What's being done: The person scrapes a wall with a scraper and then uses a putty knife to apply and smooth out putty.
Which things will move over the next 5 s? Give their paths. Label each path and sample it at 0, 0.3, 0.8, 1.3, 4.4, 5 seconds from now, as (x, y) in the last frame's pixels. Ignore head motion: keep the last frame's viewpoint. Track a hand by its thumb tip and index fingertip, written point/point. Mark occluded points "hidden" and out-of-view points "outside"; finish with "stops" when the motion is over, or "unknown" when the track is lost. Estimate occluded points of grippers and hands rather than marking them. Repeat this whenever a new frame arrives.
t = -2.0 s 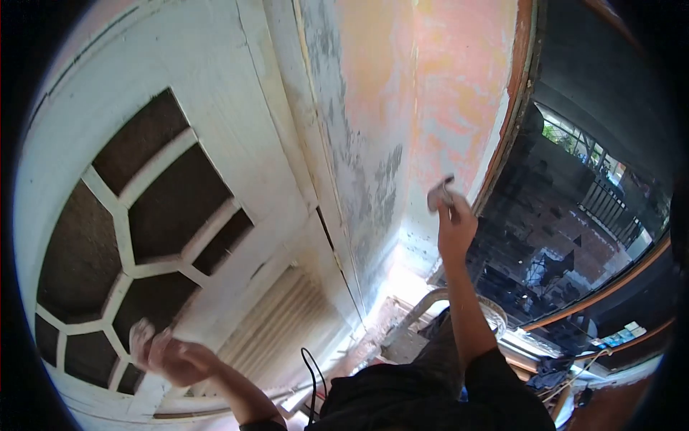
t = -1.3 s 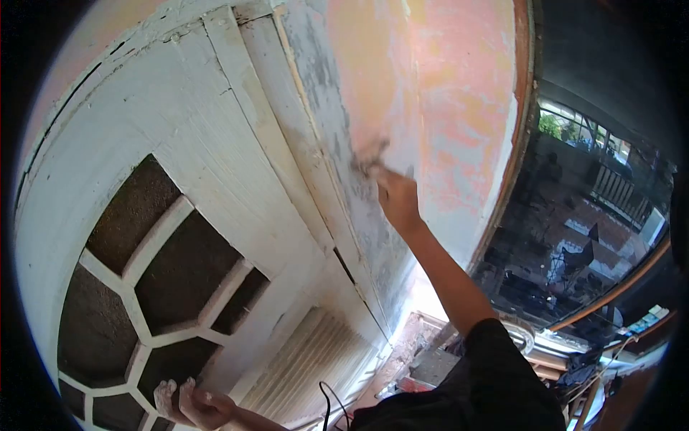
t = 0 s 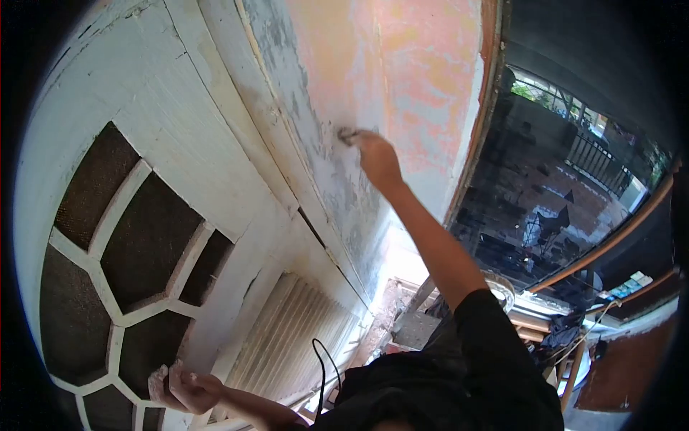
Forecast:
small gray scraping pad: (348, 136) (347, 96) (346, 5) (365, 147) (302, 49) (302, 30)
left hand: (190, 385)/(175, 371) (188, 386)/(172, 373) (192, 391)/(177, 380) (188, 387)/(181, 375) (170, 393)/(155, 380) (143, 370)/(120, 364)
right hand: (365, 145)/(353, 139) outside (354, 17)/(341, 0) (372, 158)/(363, 150) (301, 61)/(304, 46) (303, 42)/(303, 31)

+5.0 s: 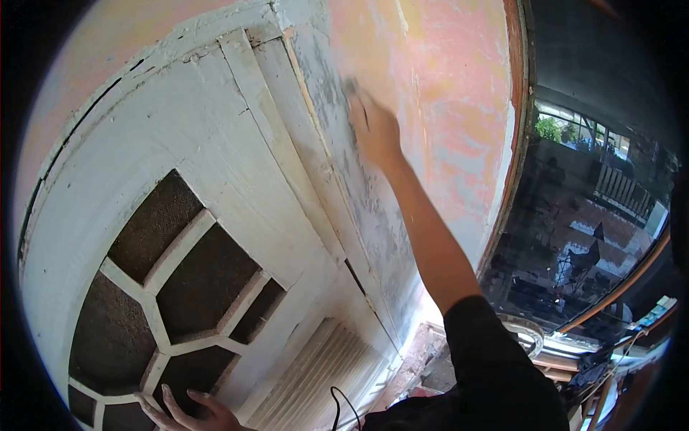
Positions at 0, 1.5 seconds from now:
small gray scraping pad: (351, 88) (363, 112)
left hand: (180, 393)/(158, 384) (191, 405)/(164, 402)
right hand: (353, 101)/(352, 88) (364, 122)/(364, 111)

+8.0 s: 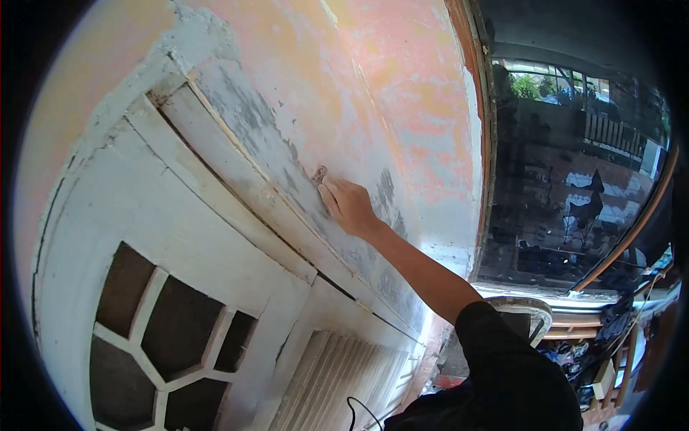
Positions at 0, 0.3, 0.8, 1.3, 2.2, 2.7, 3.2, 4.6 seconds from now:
small gray scraping pad: (320, 176) (247, 49) (407, 205) (431, 208) (434, 218) (321, 162) (309, 162) (313, 166)
left hand: outside/(185, 430) outside/(184, 430) outside/(181, 430) outside/(180, 430) outside/(185, 430) outside (204, 430)/(182, 424) outside/(179, 423)
right hand: (322, 189)/(320, 177) (242, 63)/(244, 54) (413, 210)/(413, 215) (444, 195)/(432, 200) (439, 223)/(438, 217) (338, 177)/(333, 168) (315, 176)/(307, 169) (319, 178)/(309, 172)

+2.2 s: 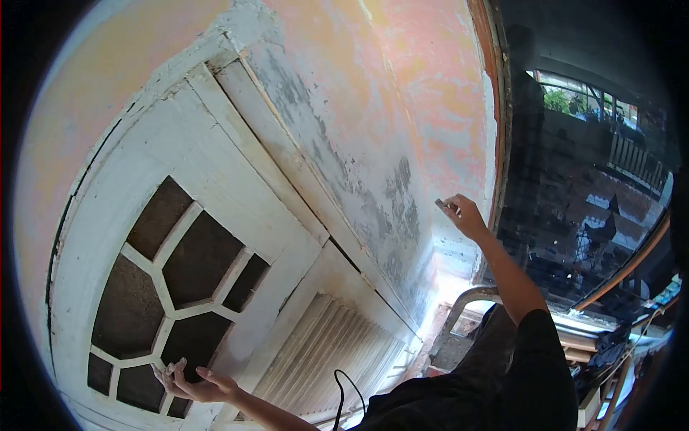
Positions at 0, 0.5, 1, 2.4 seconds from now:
small gray scraping pad: (442, 206) (345, 139) (335, 138) (338, 142)
right hand: (446, 211)/(446, 205) (358, 153)/(355, 145) (338, 150)/(332, 143) (342, 152)/(334, 147)

